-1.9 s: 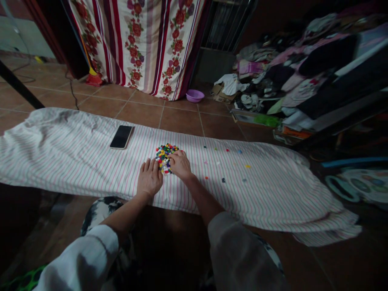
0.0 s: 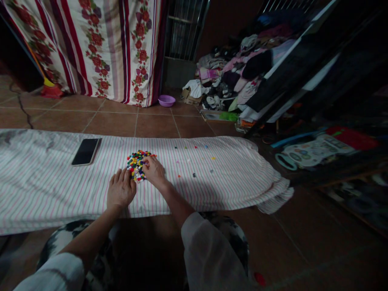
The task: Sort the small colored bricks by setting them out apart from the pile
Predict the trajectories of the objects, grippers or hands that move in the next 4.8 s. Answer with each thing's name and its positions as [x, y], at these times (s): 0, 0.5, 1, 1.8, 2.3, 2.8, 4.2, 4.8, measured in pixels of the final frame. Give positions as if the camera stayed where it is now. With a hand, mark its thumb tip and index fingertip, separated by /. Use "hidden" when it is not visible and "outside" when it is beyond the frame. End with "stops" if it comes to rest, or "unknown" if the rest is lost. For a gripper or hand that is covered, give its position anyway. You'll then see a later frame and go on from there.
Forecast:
dark purple brick: hidden [161, 171] [176, 184] [183, 184] stops
right hand: [146, 165]/[142, 162] [161, 174]/[157, 170] [178, 185]/[174, 182] [185, 187]/[180, 180] stops

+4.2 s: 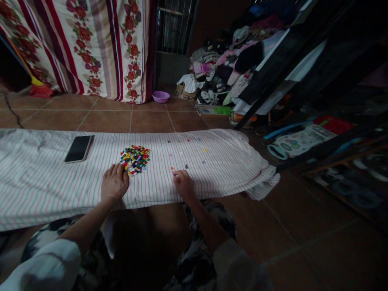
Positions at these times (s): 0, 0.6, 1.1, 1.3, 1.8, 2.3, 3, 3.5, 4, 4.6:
dark purple brick: [175, 175] [174, 175] [174, 175] [174, 174] [177, 174] [209, 163] [213, 161] stops
right hand: [176, 177]/[173, 174] [176, 177]/[172, 174] [175, 177]/[172, 175] [177, 178]/[172, 174] [179, 176]/[175, 174] [212, 165]/[208, 162] [214, 164]/[210, 160] [216, 162]/[215, 158] [155, 169]/[150, 167] [140, 168]/[135, 166]

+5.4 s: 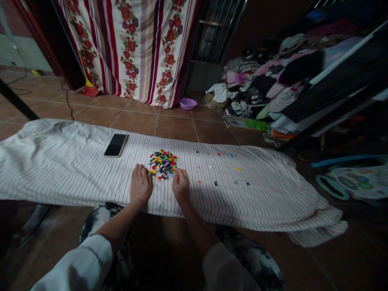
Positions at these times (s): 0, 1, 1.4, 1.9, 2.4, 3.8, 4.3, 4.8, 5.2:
small black brick: hidden hidden hidden hidden hidden hidden [179, 169] [196, 175] [193, 177]
left hand: [150, 175]/[149, 170] [158, 178]/[154, 170] stops
right hand: [177, 175]/[171, 168] [172, 166]/[169, 165] [170, 168]/[167, 164] [170, 168]/[168, 166] [168, 166]/[166, 165] [174, 166]/[170, 165] [181, 171]/[178, 168] [196, 178]/[194, 173] [194, 180]/[191, 175]

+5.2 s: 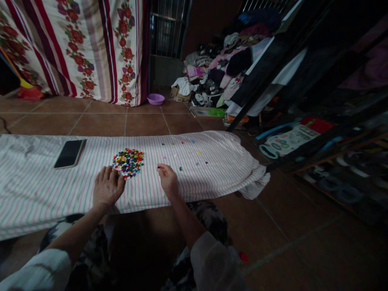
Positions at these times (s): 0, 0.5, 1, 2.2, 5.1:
small black brick: [159, 167] [151, 171] [169, 164] [155, 144] [153, 145]
right hand: [160, 170]/[157, 166] [153, 173]/[149, 171] [170, 166]/[168, 163] [156, 144]/[153, 144] [111, 191]/[115, 199]

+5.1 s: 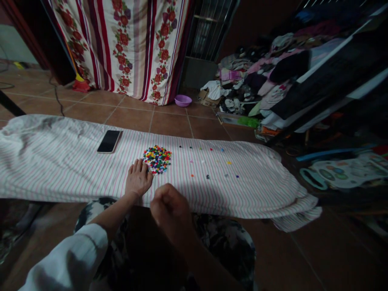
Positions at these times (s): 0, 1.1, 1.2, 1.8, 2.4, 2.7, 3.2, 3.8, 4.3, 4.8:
right hand: [153, 187]/[154, 195] [155, 160]/[154, 161] [155, 159]/[155, 161] [157, 158]/[157, 157] [183, 150]/[181, 147] [183, 149]/[181, 145] [182, 149]/[179, 146] [180, 148]/[178, 144] [166, 160]/[163, 159] [167, 160]/[164, 158]

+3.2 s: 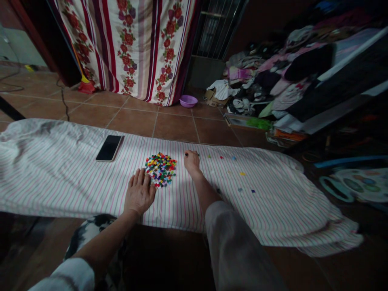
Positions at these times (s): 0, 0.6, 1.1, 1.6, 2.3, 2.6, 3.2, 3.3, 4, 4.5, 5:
small reddish-brown brick: hidden hidden hidden hidden hidden hidden hidden hidden [166, 166] [174, 168] [176, 170]
right hand: [188, 157]/[185, 153] [185, 156]/[183, 152] [170, 170]/[167, 168] [171, 171]/[167, 167] [171, 171]/[167, 168] [169, 171]/[167, 167] [169, 171]/[167, 168] [169, 171]/[167, 168] [166, 168]/[164, 168] [173, 169]/[173, 168] [176, 171]/[177, 169]

